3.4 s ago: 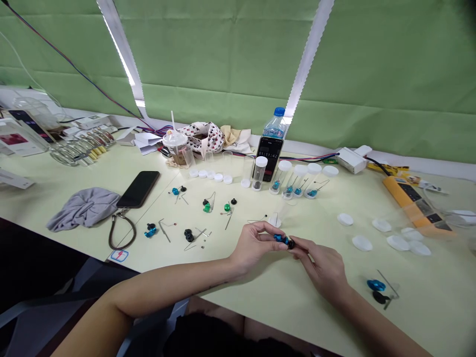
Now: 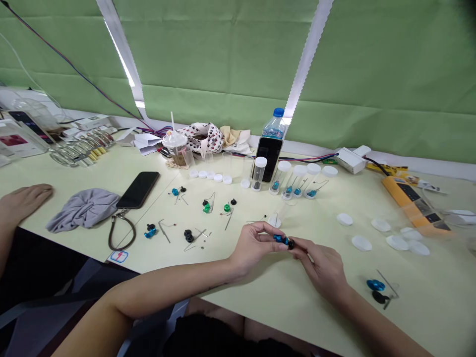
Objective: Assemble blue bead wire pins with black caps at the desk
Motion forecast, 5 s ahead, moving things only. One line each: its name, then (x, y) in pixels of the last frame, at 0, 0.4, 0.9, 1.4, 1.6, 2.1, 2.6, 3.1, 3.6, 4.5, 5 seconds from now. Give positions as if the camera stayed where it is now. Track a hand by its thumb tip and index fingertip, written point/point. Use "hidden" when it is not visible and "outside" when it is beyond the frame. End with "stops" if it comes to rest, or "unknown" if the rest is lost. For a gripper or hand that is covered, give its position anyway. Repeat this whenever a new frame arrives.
blue bead pin with black cap: (284, 240) (284, 240) (285, 240) (284, 240) (285, 240) (283, 244) (282, 242) (282, 239) (278, 229) (283, 238) (284, 241)
left hand: (290, 248)/(283, 238) (290, 249)/(283, 238) (290, 249)/(283, 238) (290, 249)/(283, 238) (290, 250)/(283, 238) (290, 254)/(282, 241) (289, 251)/(280, 238) (288, 249)/(279, 237) (285, 237)/(277, 226) (290, 246)/(283, 236) (291, 250)/(282, 238)
right hand: (296, 248)/(289, 242) (296, 248)/(291, 241) (296, 248)/(290, 242) (297, 249)/(290, 243) (295, 247)/(290, 241) (333, 173)/(307, 164) (296, 150)/(275, 157) (327, 150)/(311, 135) (303, 246)/(300, 232) (293, 247)/(290, 241) (294, 248)/(289, 242)

